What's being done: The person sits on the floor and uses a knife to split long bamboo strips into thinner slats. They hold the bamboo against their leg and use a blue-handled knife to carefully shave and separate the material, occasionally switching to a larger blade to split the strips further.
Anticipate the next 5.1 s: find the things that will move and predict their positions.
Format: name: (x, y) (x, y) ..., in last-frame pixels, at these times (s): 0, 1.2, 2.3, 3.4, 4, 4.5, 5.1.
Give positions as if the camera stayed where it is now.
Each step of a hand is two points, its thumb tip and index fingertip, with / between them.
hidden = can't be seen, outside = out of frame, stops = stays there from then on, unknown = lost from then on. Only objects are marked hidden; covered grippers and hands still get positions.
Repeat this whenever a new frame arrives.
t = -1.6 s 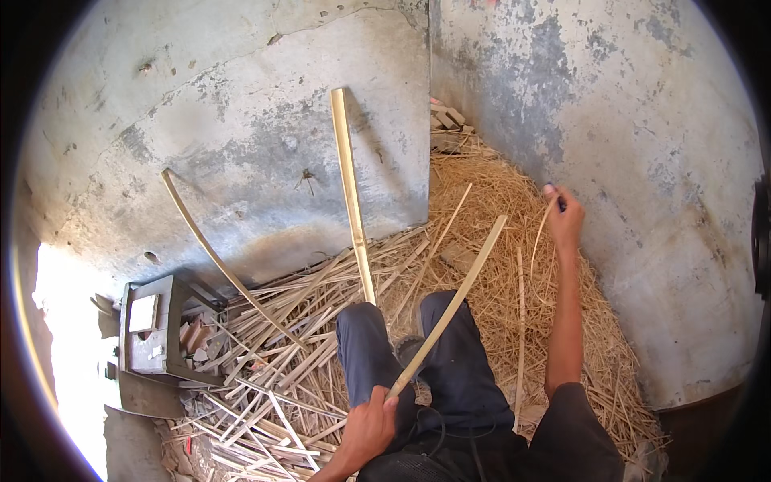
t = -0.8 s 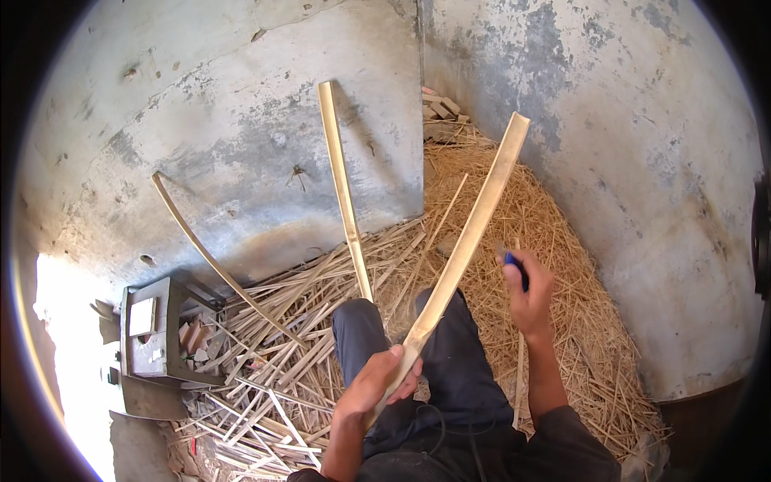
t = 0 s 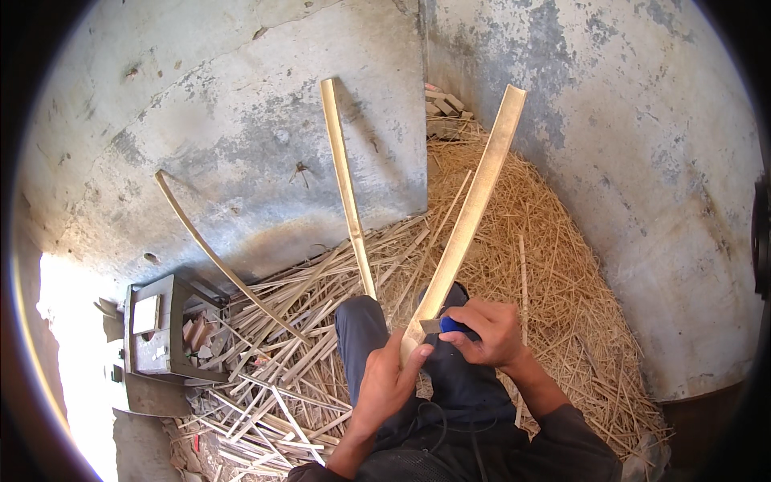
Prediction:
wide split bamboo strip: (459, 241) (454, 260) (459, 245) (457, 296) (445, 238) (444, 237) (445, 264)
small blue-handled knife: (447, 325) (488, 257) (444, 324) (536, 193) (439, 312) (433, 320) (475, 259)
left hand: (430, 347)/(417, 335) (418, 362)/(405, 363) (424, 348)/(421, 339) (406, 386)/(399, 401) (398, 344)/(405, 369) (415, 342)/(407, 344) (410, 359)/(394, 365)
right hand: (440, 335)/(453, 315) (480, 262)/(489, 249) (435, 334)/(447, 314) (528, 191)/(530, 188) (434, 321)/(443, 304) (428, 328)/(438, 311) (468, 266)/(477, 252)

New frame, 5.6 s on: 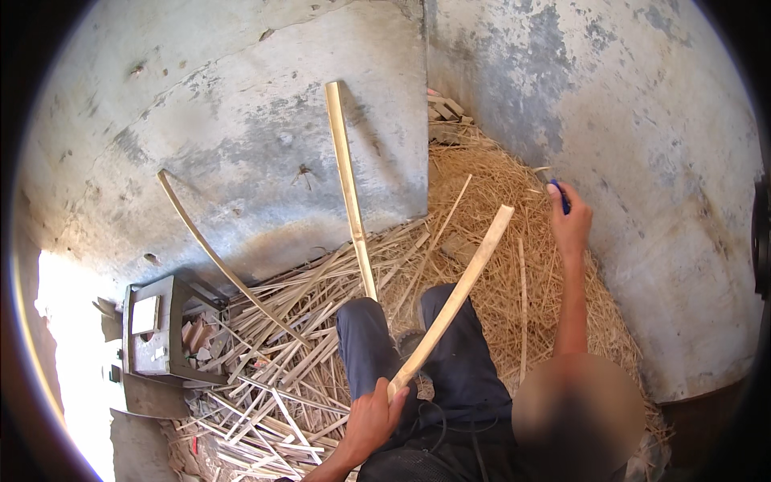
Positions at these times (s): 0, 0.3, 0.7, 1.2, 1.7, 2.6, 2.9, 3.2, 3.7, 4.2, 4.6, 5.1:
wide split bamboo strip: (453, 304) (439, 267) (448, 251) (449, 254) (439, 259) (433, 310) (425, 259) (450, 245) (445, 248) (456, 297) (439, 262) (445, 259)
small blue-handled knife: (558, 190) (482, 269) (442, 316) (448, 304) (447, 292) (561, 191) (507, 247) (444, 319) (442, 310) (523, 206) (449, 302) (441, 312)
left hand: (405, 389)/(386, 392) (408, 359)/(389, 362) (423, 341)/(403, 345) (422, 344)/(402, 346) (410, 352)/(391, 356) (395, 393)/(382, 397) (389, 357)/(396, 377) (411, 348)/(416, 368) (414, 349)/(409, 354) (410, 387)/(405, 398) (397, 359)/(401, 385) (414, 352)/(401, 361)
right hand: (546, 187)/(548, 187) (478, 273)/(485, 261) (436, 325)/(445, 310) (445, 310)/(454, 297) (442, 301)/(453, 285) (550, 186)/(553, 190) (498, 249)/(500, 243) (437, 329)/(446, 311) (437, 319)/(446, 303) (517, 208)/(519, 207) (446, 311)/(453, 294) (436, 321)/(446, 307)

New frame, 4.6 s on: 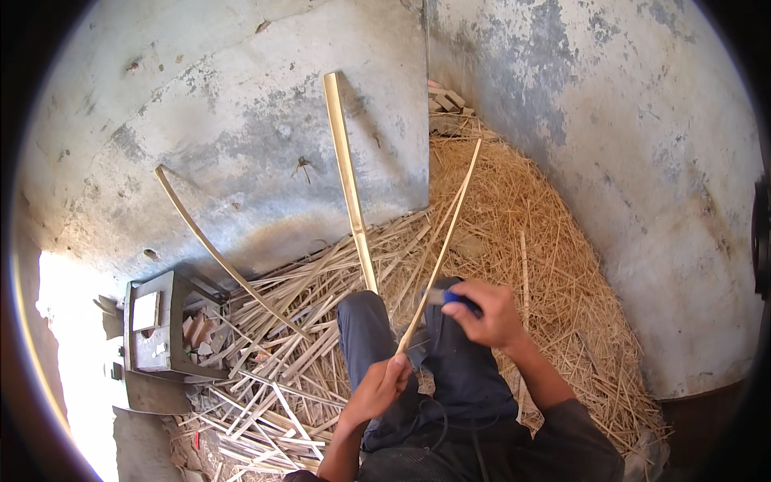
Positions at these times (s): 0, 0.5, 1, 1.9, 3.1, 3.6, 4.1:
wide split bamboo strip: (441, 255) (447, 253) (453, 290) (172, 336) (389, 192) (414, 201) (419, 179)
small blue-handled knife: (451, 298) (443, 308) (537, 210) (514, 339) (509, 355) stops
left hand: (398, 354)/(401, 380) (414, 347)/(402, 357) (409, 376)/(393, 382) (178, 329)/(201, 330) (413, 213)/(419, 219) (435, 224)/(439, 224) (399, 101)/(431, 111)
right hand: (447, 306)/(455, 289) (437, 316)/(447, 302) (528, 212)/(528, 218) (509, 341)/(512, 342) (479, 344)/(488, 337) (472, 355)/(480, 345) (470, 346)/(475, 339)

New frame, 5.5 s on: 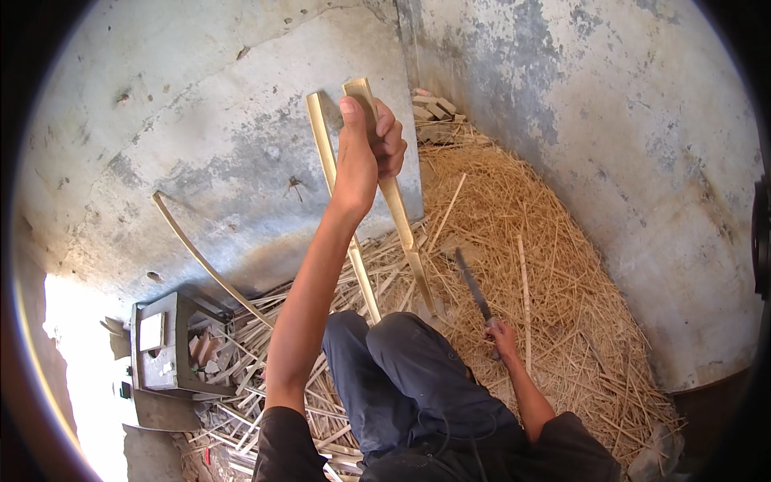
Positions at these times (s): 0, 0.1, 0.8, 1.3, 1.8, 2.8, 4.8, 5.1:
wide split bamboo strip: (396, 207) (394, 210) (403, 213) (411, 211) (416, 206) (422, 224) (398, 229) (392, 227)
long steel machete: (478, 298) (486, 296) (495, 305) (500, 257) (516, 211) (435, 252) (420, 255) (418, 259)
left hand: (337, 95)/(377, 133) (336, 96)/(373, 136) (352, 98)/(389, 139) (366, 95)/(403, 138) (381, 77)/(414, 120) (391, 92)/(425, 132) (349, 110)/(391, 139) (334, 115)/(378, 140)
right hand: (488, 327)/(484, 325) (486, 325)/(481, 324) (490, 327)/(500, 326) (488, 285)/(487, 283) (516, 259)/(522, 251) (427, 290)/(428, 291) (417, 284)/(424, 288) (416, 285)/(424, 286)

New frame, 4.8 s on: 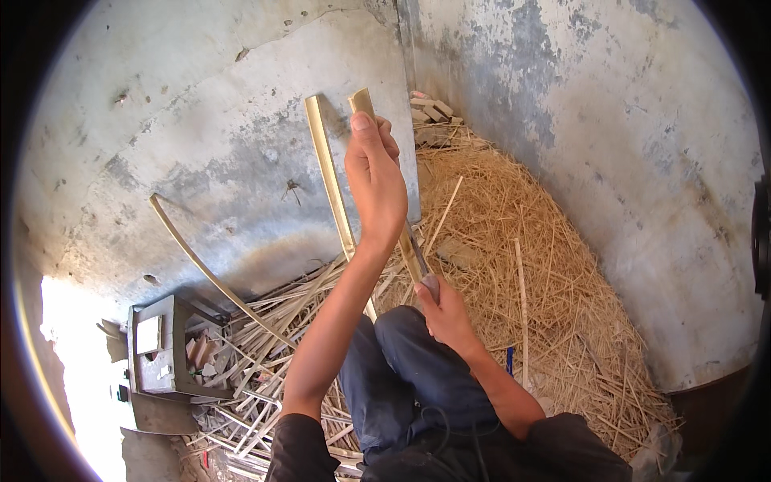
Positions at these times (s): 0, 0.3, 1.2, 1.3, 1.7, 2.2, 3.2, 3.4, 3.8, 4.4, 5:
wide split bamboo strip: (401, 235) (395, 233) (387, 233) (390, 234) (400, 237) (401, 216) (405, 221) (403, 221) (404, 218) (417, 215) (400, 226)
long steel machete: (420, 259) (418, 263) (411, 256) (412, 247) (410, 245) (453, 293) (416, 221) (415, 238) (416, 236) (427, 237) (413, 228)
left hand: (353, 116)/(394, 145) (338, 120)/(382, 146) (324, 122)/(369, 146) (331, 121)/(376, 148) (339, 118)/(380, 145) (346, 106)/(386, 140) (355, 107)/(387, 150) (347, 109)/(382, 149) (348, 108)/(385, 148) (379, 98)/(406, 141) (349, 109)/(384, 145)
right hand: (417, 289)/(424, 292) (416, 289)/(424, 291) (411, 281)/(423, 286) (418, 273)/(423, 290) (417, 264)/(413, 291) (454, 311)/(452, 327) (424, 263)/(416, 290) (425, 273)/(419, 298) (421, 272)/(421, 297) (444, 275)/(430, 301) (424, 267)/(414, 296)

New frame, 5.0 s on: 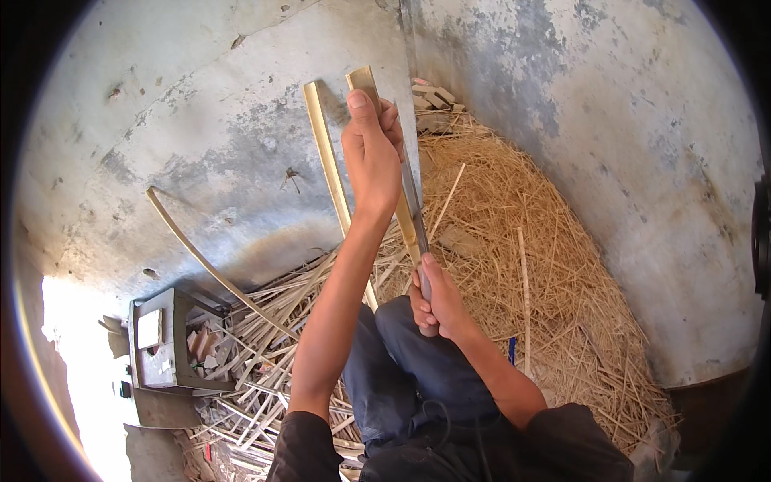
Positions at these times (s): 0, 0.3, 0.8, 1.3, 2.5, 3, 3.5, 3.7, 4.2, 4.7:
wide split bamboo strip: (404, 216) (400, 218) (395, 221) (396, 219) (392, 221) (391, 224) (389, 223) (381, 220) (391, 227) (389, 228)
long steel machete: (417, 217) (415, 230) (406, 224) (406, 221) (397, 208) (396, 208) (388, 202) (410, 254) (402, 224) (395, 216)
left hand: (350, 92)/(387, 130) (340, 96)/(386, 130) (333, 99)/(380, 130) (329, 102)/(376, 131) (319, 102)/(364, 130) (321, 103)/(365, 129) (317, 107)/(365, 133) (311, 108)/(358, 132) (322, 104)/(366, 134) (317, 106)/(359, 132)
right hand: (428, 257)/(418, 286) (425, 265)/(414, 292) (411, 266)/(408, 293) (413, 258)/(411, 284) (411, 263)/(404, 290) (411, 262)/(404, 289) (401, 249)/(399, 279) (419, 280)/(418, 305) (412, 269)/(407, 297) (404, 267)/(401, 294)

